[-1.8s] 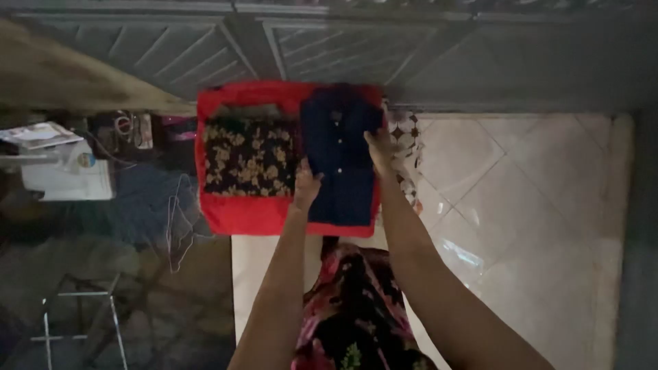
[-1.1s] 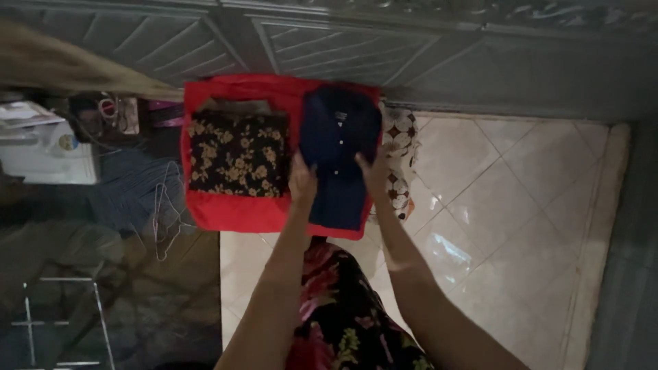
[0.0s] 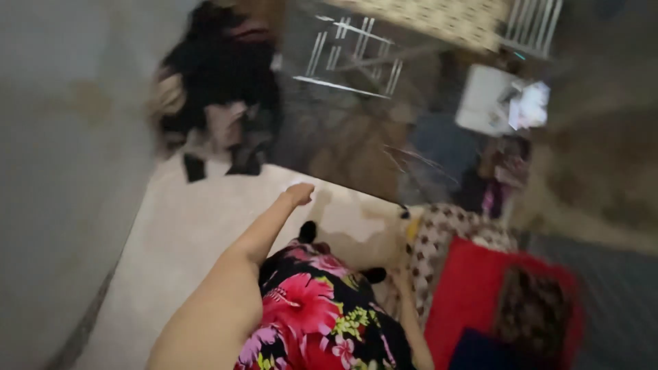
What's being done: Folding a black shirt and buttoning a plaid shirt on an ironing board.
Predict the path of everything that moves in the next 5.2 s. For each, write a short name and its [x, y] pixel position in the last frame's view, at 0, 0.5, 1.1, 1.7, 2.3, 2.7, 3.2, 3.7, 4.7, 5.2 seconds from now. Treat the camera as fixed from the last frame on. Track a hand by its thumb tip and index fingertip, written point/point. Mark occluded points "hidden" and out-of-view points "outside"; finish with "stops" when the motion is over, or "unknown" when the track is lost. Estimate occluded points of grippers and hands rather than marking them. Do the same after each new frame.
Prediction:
black shirt: [221, 77] [221, 77] [221, 77] [216, 90] [145, 84] [241, 115] outside outside [209, 14] [172, 2]
left hand: [312, 198]/[314, 192] [251, 201]/[252, 197] [209, 152]/[210, 150] [196, 144]/[197, 143] [145, 118]/[158, 124] [129, 78]/[135, 82] outside outside outside outside
right hand: [391, 267]/[393, 264] [317, 180]/[316, 172] [209, 102]/[205, 95] [193, 97]/[192, 86] [35, 71]/[53, 77] outside outside [339, 15]/outside [343, 3]/outside outside

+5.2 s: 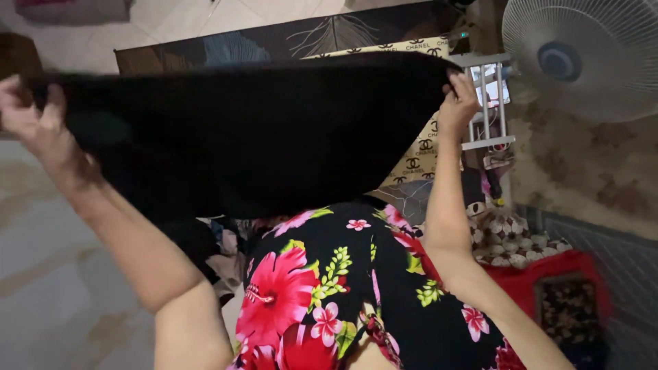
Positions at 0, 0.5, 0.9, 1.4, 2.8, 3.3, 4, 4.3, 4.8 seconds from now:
black shirt: [262, 139] [277, 138] [272, 141] [271, 132] [279, 140] [292, 138] [292, 139] [284, 144] [278, 143]
left hand: [59, 88]/[30, 81] [213, 153]/[189, 143] [146, 127]/[143, 132] [240, 152]/[218, 141] [306, 146]/[309, 139] [328, 136]/[332, 127] [259, 137]/[263, 129] [230, 132]/[225, 127] [260, 158]/[251, 133]
right hand: [449, 89]/[453, 73] [379, 128]/[388, 98] [406, 93]/[405, 88] [422, 94]/[438, 77] [336, 171]/[329, 163] [348, 214]/[349, 211] [348, 146]/[346, 129] [345, 133]/[347, 131] [301, 135]/[299, 130]

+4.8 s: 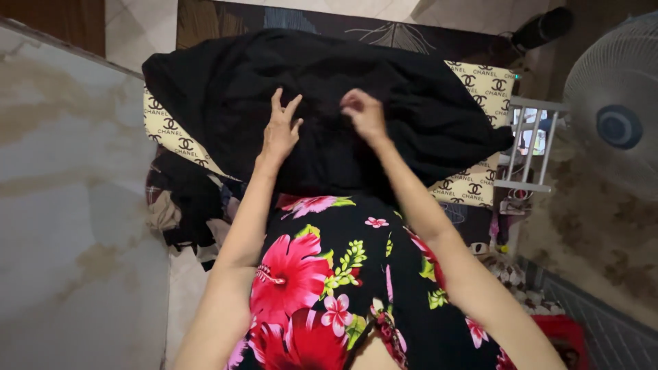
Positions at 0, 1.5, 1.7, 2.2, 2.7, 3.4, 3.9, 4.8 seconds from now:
black shirt: [321, 111] [312, 119] [308, 117] [315, 115] [321, 123] [331, 114] [323, 107] [321, 113]
left hand: [299, 121]/[298, 93] [233, 87]/[227, 82] [247, 61]/[241, 57] [235, 73]/[229, 79] [215, 66]/[208, 70] [272, 63]/[275, 56] [334, 158]/[340, 157] [285, 145]/[285, 126]
right hand: [344, 109]/[344, 104] [360, 90]/[362, 94] [313, 125]/[317, 90] [308, 132]/[315, 105] [416, 71]/[417, 70] [419, 57]/[416, 44] [366, 146]/[361, 129] [356, 129]/[353, 106]

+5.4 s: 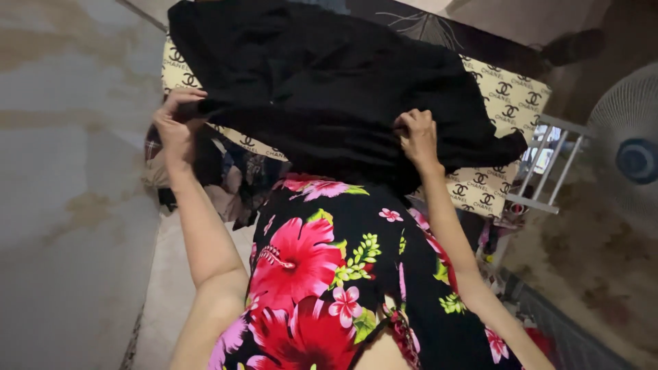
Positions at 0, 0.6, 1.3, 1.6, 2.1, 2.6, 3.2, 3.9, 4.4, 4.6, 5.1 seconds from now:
black shirt: [334, 95] [332, 95] [322, 100] [321, 98] [394, 106] [341, 96] [377, 117] [464, 153] [442, 128] [450, 132] [431, 149]
left hand: [214, 115]/[199, 100] [230, 109]/[211, 99] [240, 79]/[210, 65] [230, 47]/[224, 48] [345, 93]/[328, 73] [140, 5]/outside [341, 117]/[349, 95] [437, 133]/[455, 102] [397, 124]/[396, 127] [408, 169]/[432, 124] [377, 61]/[386, 39]
right hand: [397, 133]/[397, 124] [434, 123]/[437, 120] [346, 128]/[358, 108] [353, 124]/[365, 110] [364, 128]/[374, 113] [440, 163]/[449, 149] [453, 144]/[466, 130] [581, 209]/[568, 197] [443, 172]/[450, 166] [471, 163]/[476, 166] [532, 146]/[533, 143]

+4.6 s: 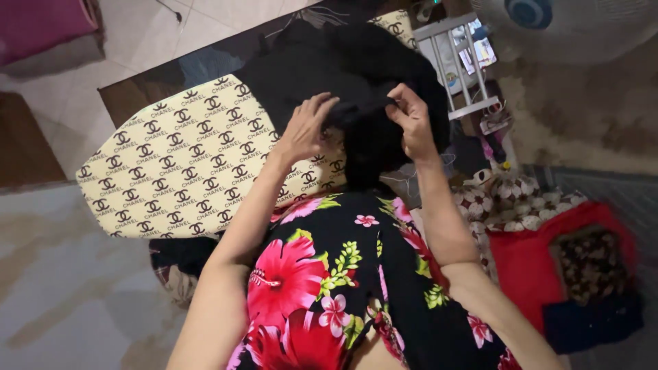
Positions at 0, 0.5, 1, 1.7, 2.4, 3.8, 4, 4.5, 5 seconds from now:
black shirt: [350, 92] [302, 134] [292, 121] [282, 118] [280, 117] [276, 124] [277, 120] [291, 128] [304, 115]
left hand: [340, 146]/[332, 96] [196, 100]/[183, 80] [258, 124]/[245, 107] [276, 127]/[251, 95] [291, 187]/[298, 173] [197, 128]/[201, 124] [188, 123]/[195, 124] [226, 114]/[227, 112] [304, 160]/[299, 144]
right hand: [384, 107]/[391, 107] [391, 71]/[392, 67] [332, 126]/[330, 102] [309, 100]/[306, 93] [306, 103]/[307, 99] [301, 114]/[292, 103] [299, 116]/[294, 108] [404, 51]/[404, 39] [411, 81]/[418, 55]

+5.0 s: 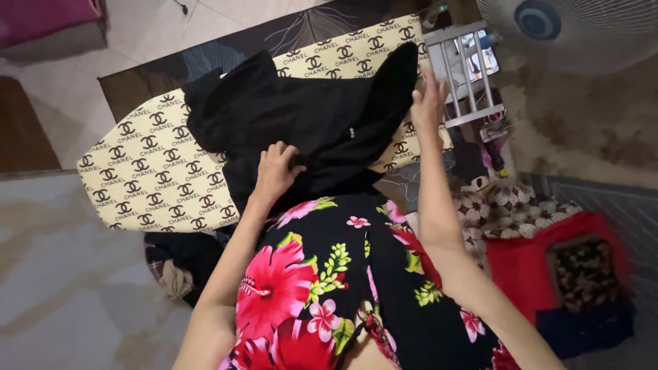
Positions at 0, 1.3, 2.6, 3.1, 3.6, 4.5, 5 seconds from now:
black shirt: [303, 123] [263, 121] [219, 229] [270, 161] [291, 118] [294, 141] [288, 140]
left hand: [302, 169]/[297, 153] [271, 145]/[271, 127] [5, 292]/[4, 256] [79, 189]/[65, 183] [90, 104]/[78, 96] [116, 137]/[115, 140] [101, 150]/[83, 141]
right hand: [413, 93]/[421, 68] [467, 126]/[489, 132] unknown

